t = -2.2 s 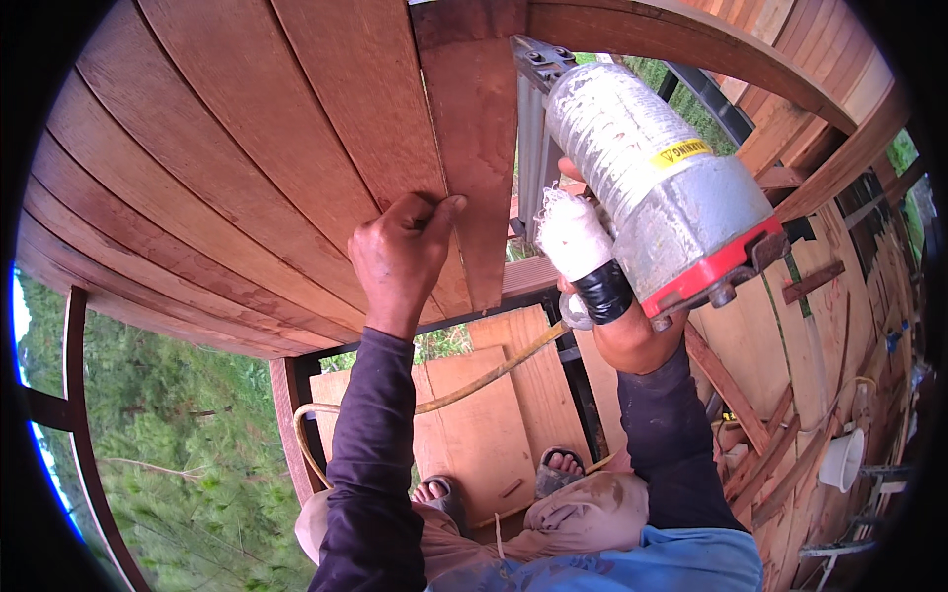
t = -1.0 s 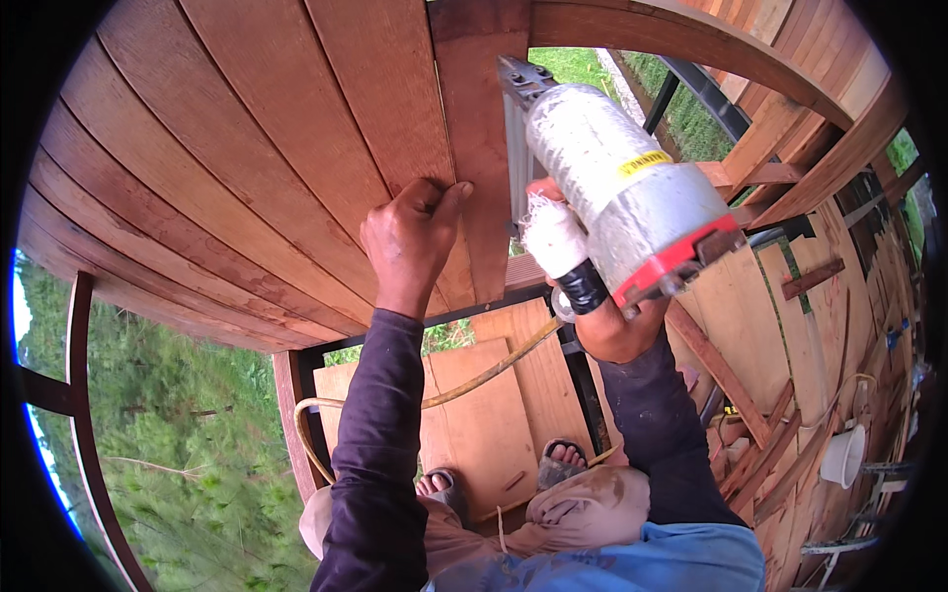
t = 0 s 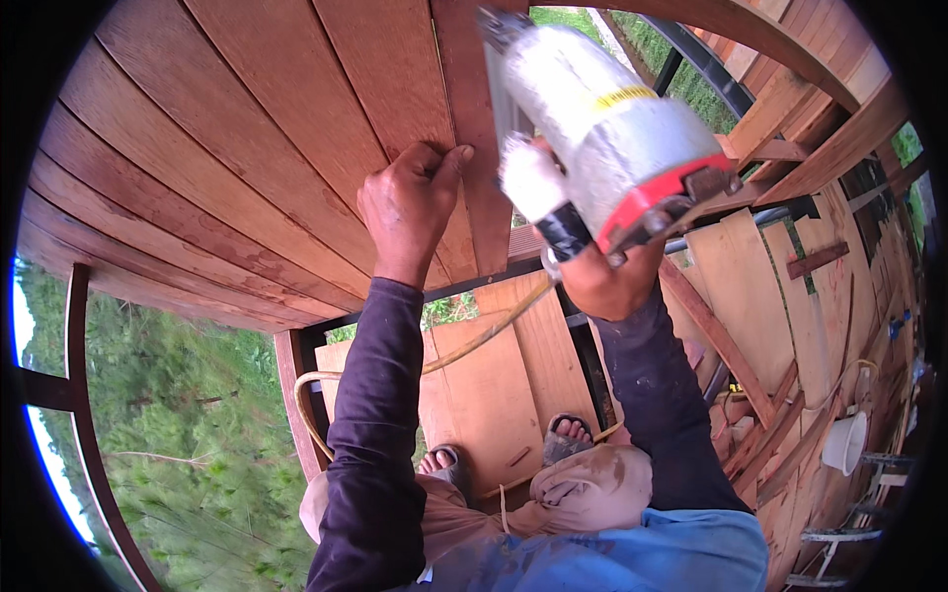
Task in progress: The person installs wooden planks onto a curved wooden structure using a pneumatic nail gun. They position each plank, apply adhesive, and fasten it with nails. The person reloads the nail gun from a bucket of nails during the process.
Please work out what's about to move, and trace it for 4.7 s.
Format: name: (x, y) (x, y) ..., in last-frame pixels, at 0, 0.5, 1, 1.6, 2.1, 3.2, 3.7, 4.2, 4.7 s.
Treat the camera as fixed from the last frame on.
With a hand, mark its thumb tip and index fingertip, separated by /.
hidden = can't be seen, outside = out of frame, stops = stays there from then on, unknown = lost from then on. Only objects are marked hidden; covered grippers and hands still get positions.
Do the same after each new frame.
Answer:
silver pneumatic nail gun: (592, 133) (595, 317) (592, 345) (603, 296) (523, 315) (495, 317) (490, 319) (490, 330) (485, 325)
left hand: (465, 152)/(444, 165) (462, 238)/(450, 232) (478, 261)/(473, 249) (500, 279)/(499, 272) (533, 188)/(539, 170) (516, 183)/(536, 170) (523, 185)/(542, 176) (524, 175)/(543, 168) (523, 180)/(546, 169)
right hand: (538, 230)/(559, 173) (590, 318)/(583, 309) (593, 340)/(580, 340) (604, 292)/(587, 299) (553, 312)/(523, 308) (518, 311)/(499, 306) (515, 310)/(494, 307) (515, 325)/(494, 317) (508, 316)/(485, 311)

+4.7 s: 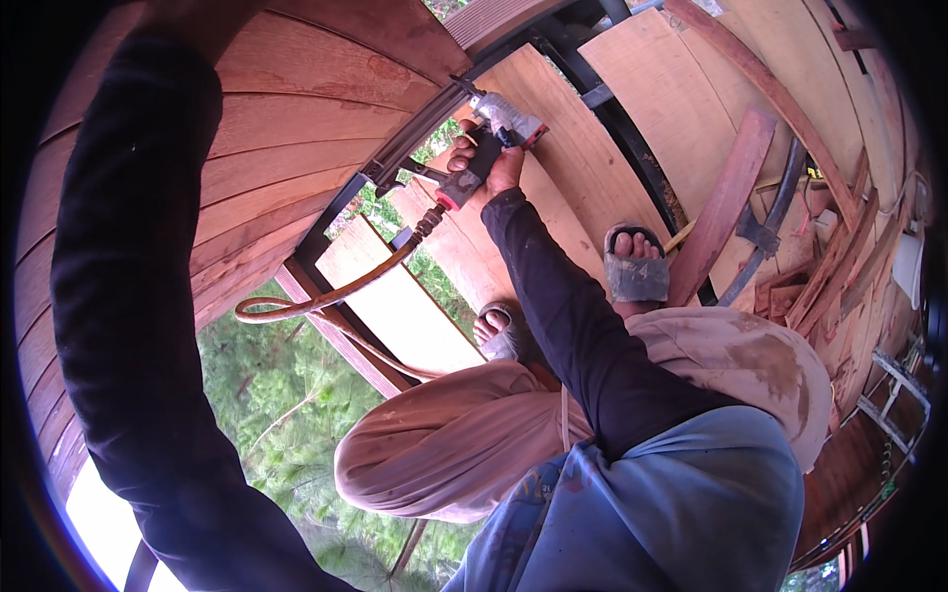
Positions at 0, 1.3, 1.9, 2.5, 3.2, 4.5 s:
silver pneumatic nail gun: (477, 144) (478, 98) (480, 99) (430, 105) stops
right hand: (502, 120)/(468, 126) (520, 86)/(450, 82) (484, 101)/(430, 104) (428, 98)/(376, 107) (422, 88)/(387, 94) (427, 88)/(385, 106)

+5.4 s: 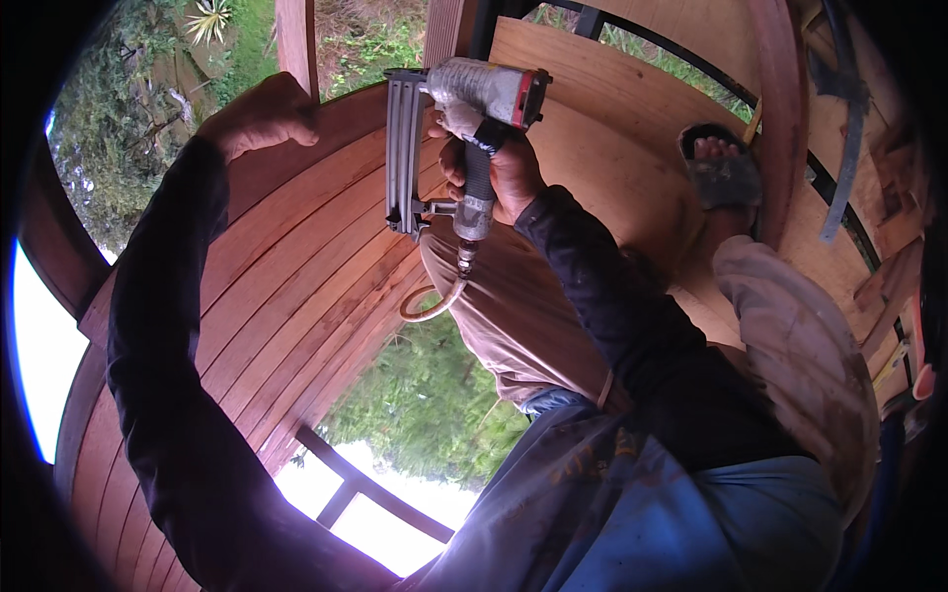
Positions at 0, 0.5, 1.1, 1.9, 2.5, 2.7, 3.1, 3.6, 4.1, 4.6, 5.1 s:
silver pneumatic nail gun: (462, 121) (420, 133) (414, 140) (407, 147) (444, 129) (491, 83) (572, 24) (658, 76) (690, 176) hidden hidden
left hand: (308, 137)/(292, 131) (327, 73)/(298, 57) (325, 71)/(288, 65) (328, 69)/(288, 62) (325, 71)/(277, 75) (324, 124)/(297, 120) (323, 126)/(310, 110) (340, 108)/(332, 83) (339, 105)/(329, 70) (347, 85)/(333, 51) (352, 83)/(338, 55)
right hand: (458, 115)/(435, 134) (405, 140)/(397, 159) (400, 146)/(391, 166) (384, 162)/(382, 156) (430, 130)/(420, 140) (486, 71)/(465, 91) outside/(532, 16) (677, 51)/(625, 56) (666, 171)/(642, 174) unknown

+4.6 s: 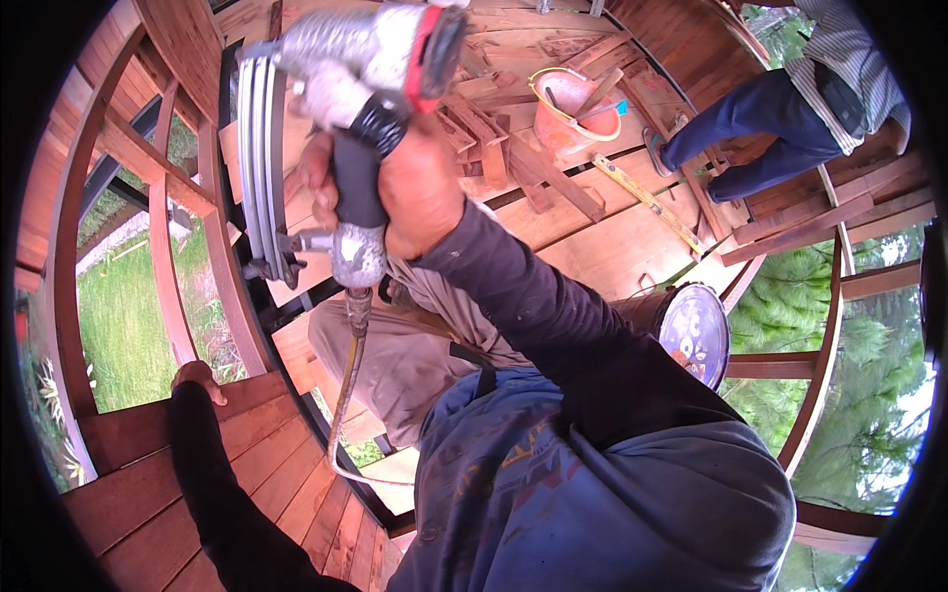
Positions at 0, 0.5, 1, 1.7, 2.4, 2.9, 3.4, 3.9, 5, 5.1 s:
silver pneumatic nail gun: (341, 111) (396, 91) (356, 198) (350, 234) (313, 206) (299, 175) (352, 176) (377, 137) (367, 160) (367, 166)
left hand: (221, 403)/(203, 386) (223, 402)/(207, 390) (222, 405)/(204, 388) (218, 401)/(201, 389) (225, 403)/(211, 395) (222, 406)/(216, 403) (227, 317)/(208, 316) (346, 236)/(337, 222) (347, 228)/(336, 225) (349, 226)/(339, 226)
right hand: (331, 94)/(311, 109) (413, 68)/(369, 86) (338, 195)/(337, 207) (345, 249)/(340, 251) (296, 207)/(297, 210) (299, 167)/(294, 173) (357, 161)/(345, 170) (357, 170)/(352, 181) (369, 197)/(371, 206) (374, 201)/(374, 206)

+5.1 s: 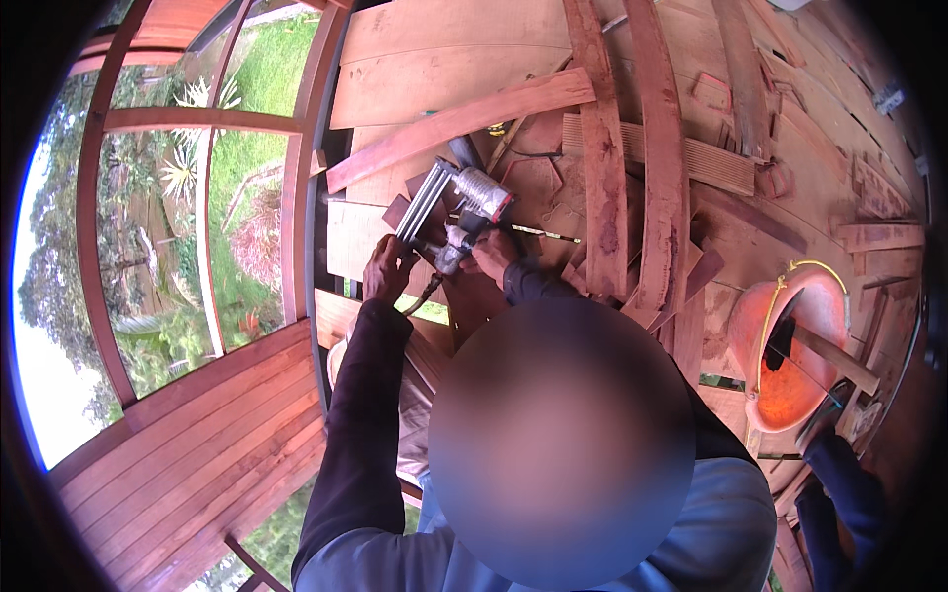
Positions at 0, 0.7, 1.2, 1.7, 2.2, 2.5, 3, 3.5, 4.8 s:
white plastic bucket of nails: outside outside outside outside hidden hidden (818, 46) (783, 107) (770, 111)
left hand: (416, 255)/(405, 249) (375, 287)/(358, 290) (361, 192)/(350, 191) outside outside outside outside/(773, 6) (715, 106)/(734, 99) (735, 90)/(743, 91)
right hand: (465, 239)/(465, 241) (545, 166)/(527, 168) (783, 152)/(795, 155) (777, 170)/(799, 169) (774, 167)/(798, 164) (773, 166)/(797, 162) (776, 165)/(798, 164) (779, 159)/(800, 161) (773, 168)/(788, 169)

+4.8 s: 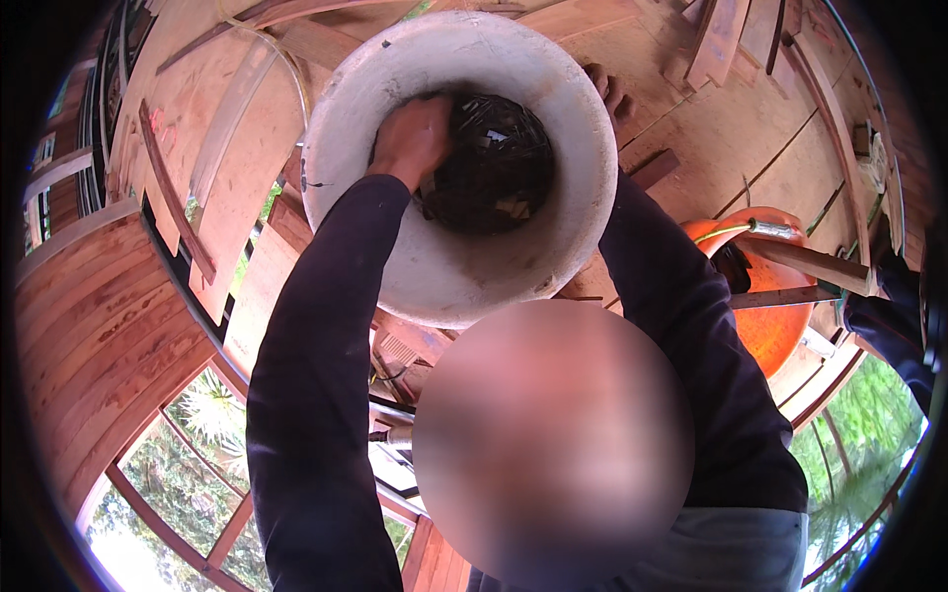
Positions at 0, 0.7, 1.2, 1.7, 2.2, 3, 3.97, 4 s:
silver pneumatic nail gun: (391, 444) (391, 444) (391, 444) (391, 444) (407, 449) (417, 430) (420, 442) (420, 442)
small gray strip of nails: hidden (344, 242) (382, 477) (401, 457) (395, 461) (395, 426) hidden hidden
left hand: (434, 131)/(442, 111) (338, 256)/(330, 237) (380, 476)/(379, 472) (403, 461)/(400, 460) (397, 456)/(399, 456) (395, 427)/(400, 422) (396, 434)/(404, 429) (396, 435)/(403, 430)
right hand: (563, 95)/(575, 74) (563, 95)/(577, 70) (644, 75)/(640, 58) (508, 320)/(491, 306) (408, 420)/(393, 425) (414, 402)/(404, 403) (418, 426)/(405, 427) (418, 427)/(404, 428)

